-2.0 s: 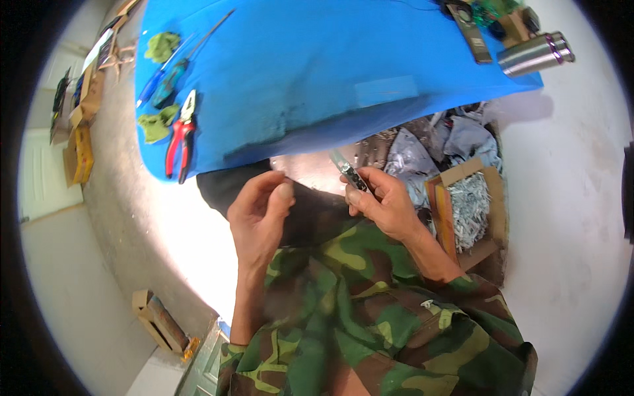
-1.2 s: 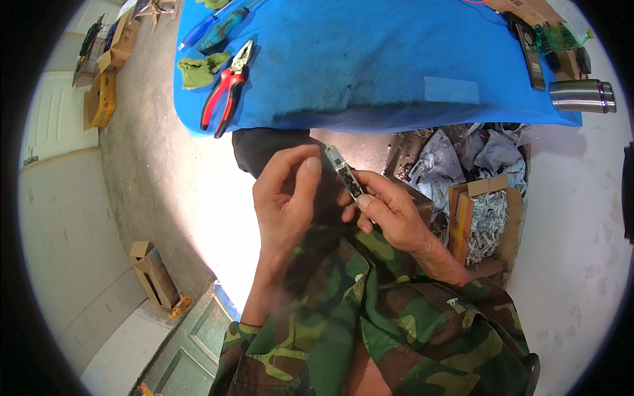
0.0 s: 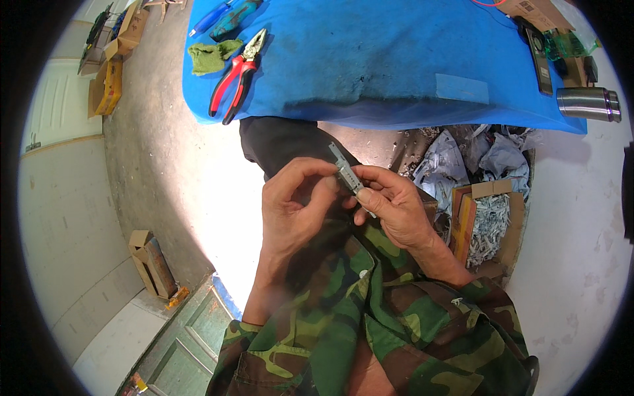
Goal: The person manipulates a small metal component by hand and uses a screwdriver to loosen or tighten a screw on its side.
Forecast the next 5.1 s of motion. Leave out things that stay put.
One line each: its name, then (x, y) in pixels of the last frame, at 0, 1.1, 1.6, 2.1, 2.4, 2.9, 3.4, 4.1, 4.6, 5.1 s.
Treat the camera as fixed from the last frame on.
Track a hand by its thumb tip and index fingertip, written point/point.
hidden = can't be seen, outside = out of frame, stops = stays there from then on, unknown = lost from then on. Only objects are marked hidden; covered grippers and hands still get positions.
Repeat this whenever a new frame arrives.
small silver metal component: (349, 176) (347, 177) (345, 176) (356, 172) (363, 167) (441, 166) (507, 241) (385, 124) (344, 98) (316, 116)
left hand: (330, 180)/(331, 168) (330, 177)/(327, 161) (327, 174)/(324, 162) (324, 174)/(325, 162) (324, 172)/(328, 163) (328, 170)/(331, 165) (320, 161)/(319, 156) (283, 163)/(293, 164) (273, 155)/(278, 150) (294, 133)/(281, 113)
right hand: (359, 193)/(347, 171) (357, 194)/(350, 169) (356, 194)/(348, 168) (362, 183)/(350, 160) (357, 192)/(353, 169) (426, 172)/(428, 166) (500, 237)/(499, 239) (388, 140)/(374, 121) (346, 122)/(343, 95) (324, 143)/(315, 116)

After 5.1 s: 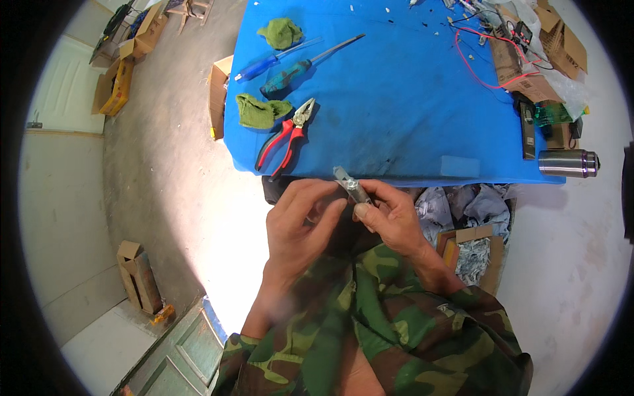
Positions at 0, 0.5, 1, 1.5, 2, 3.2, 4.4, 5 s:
small silver metal component: (355, 190) (361, 199) (358, 204) (358, 205) (355, 212) (352, 207) (347, 214) (347, 215)
left hand: (339, 203)/(332, 187) (350, 204)/(346, 188) (333, 193)/(332, 188) (343, 206)/(340, 193) (331, 198)/(325, 184) (332, 216)/(337, 202) (322, 224)/(329, 209) (321, 223)/(329, 211)
right hand: (358, 211)/(350, 186) (364, 216)/(356, 192) (357, 221)/(351, 196) (356, 219)/(350, 195) (353, 228)/(345, 205) (352, 226)/(344, 201) (348, 231)/(339, 209) (348, 232)/(338, 211)

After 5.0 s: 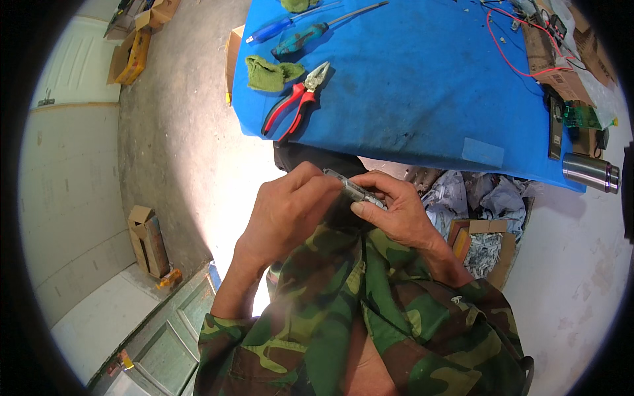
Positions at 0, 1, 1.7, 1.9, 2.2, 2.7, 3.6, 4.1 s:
small silver metal component: (356, 190) (354, 193) (358, 189) (358, 190) (355, 192) (360, 177) (373, 169) (367, 165)
left hand: (326, 196)/(335, 184) (328, 193)/(329, 192) (326, 196)/(335, 183) (326, 197)/(337, 183) (326, 195)/(334, 184) (312, 184)/(315, 174) (348, 202)/(344, 183) (353, 201)/(349, 184)
right hand: (355, 208)/(347, 184) (357, 211)/(346, 188) (360, 207)/(351, 184) (359, 206)/(350, 183) (356, 208)/(347, 186) (368, 187)/(352, 176) (385, 167)/(372, 157) (370, 180)/(358, 160)

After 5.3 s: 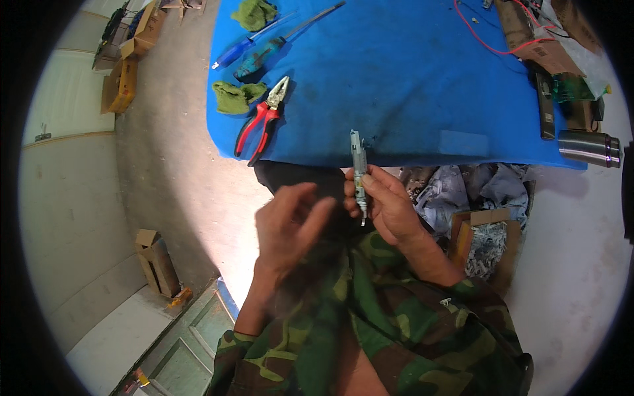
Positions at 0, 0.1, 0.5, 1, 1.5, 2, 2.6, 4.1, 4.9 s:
small silver metal component: (359, 174) (363, 172) (368, 161) (369, 160) (368, 157) stops
long screwdriver with teal and black handle: (285, 39) (285, 39) (285, 39) (286, 39) (289, 58) (287, 193) (295, 195) (292, 191) (294, 197)
left hand: (328, 204)/(313, 190) (292, 182)/(279, 173) (241, 130)/(231, 118) (259, 72)/(247, 58) (257, 101)/(251, 81) (261, 239)/(246, 208) (268, 233)/(257, 204) (268, 223)/(264, 197) (268, 229)/(264, 202)
right hand: (365, 176)/(348, 174) (368, 175)/(350, 175) (373, 167)/(357, 169) (372, 167)/(358, 171) (371, 163)/(357, 172) (373, 160)/(361, 179) (371, 161)/(363, 179) (366, 169)/(371, 179) (366, 168)/(370, 182)

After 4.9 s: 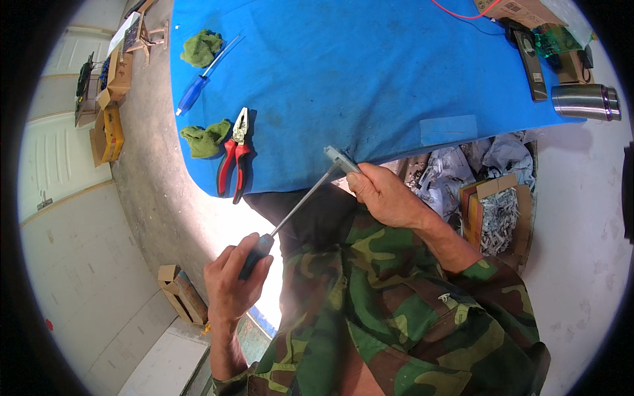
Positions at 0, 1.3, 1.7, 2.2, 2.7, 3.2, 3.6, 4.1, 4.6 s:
left hand: (266, 258)/(256, 235) (257, 261)/(247, 240) (263, 270)/(251, 247) (267, 268)/(256, 242) (258, 271)/(255, 240) (259, 270)/(254, 240) (267, 268)/(260, 240) (260, 270)/(259, 240) (267, 271)/(258, 241)

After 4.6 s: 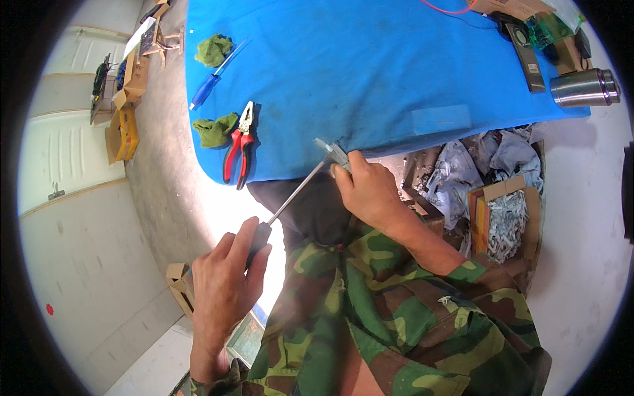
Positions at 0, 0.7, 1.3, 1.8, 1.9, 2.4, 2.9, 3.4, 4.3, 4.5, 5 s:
small silver metal component: (339, 156) (336, 159) (336, 159) (337, 156) (338, 156) (339, 157) (331, 166) (331, 173) (383, 183) (386, 171) (380, 167)
long screwdriver with teal and black handle: (273, 218) (269, 219) (268, 219) (270, 213) (270, 214) (270, 217) (281, 207) (293, 214) (304, 229) (308, 235) (319, 237)
left hand: (262, 252)/(255, 221) (255, 251)/(250, 221) (259, 246)/(254, 221) (256, 243)/(251, 220) (256, 245)/(252, 220) (257, 246)/(251, 221) (268, 233)/(263, 214) (281, 240)/(276, 225) (294, 253)/(289, 237) (298, 259)/(293, 244) (309, 263)/(303, 248)
right hand: (335, 169)/(351, 172) (334, 173)/(347, 175) (335, 175)/(350, 175) (336, 171)/(353, 172) (337, 171)/(353, 173) (338, 173)/(355, 173) (331, 177)/(348, 175) (330, 188)/(344, 206) (391, 167)/(367, 177) (396, 162)/(380, 157) (388, 174)/(388, 155)

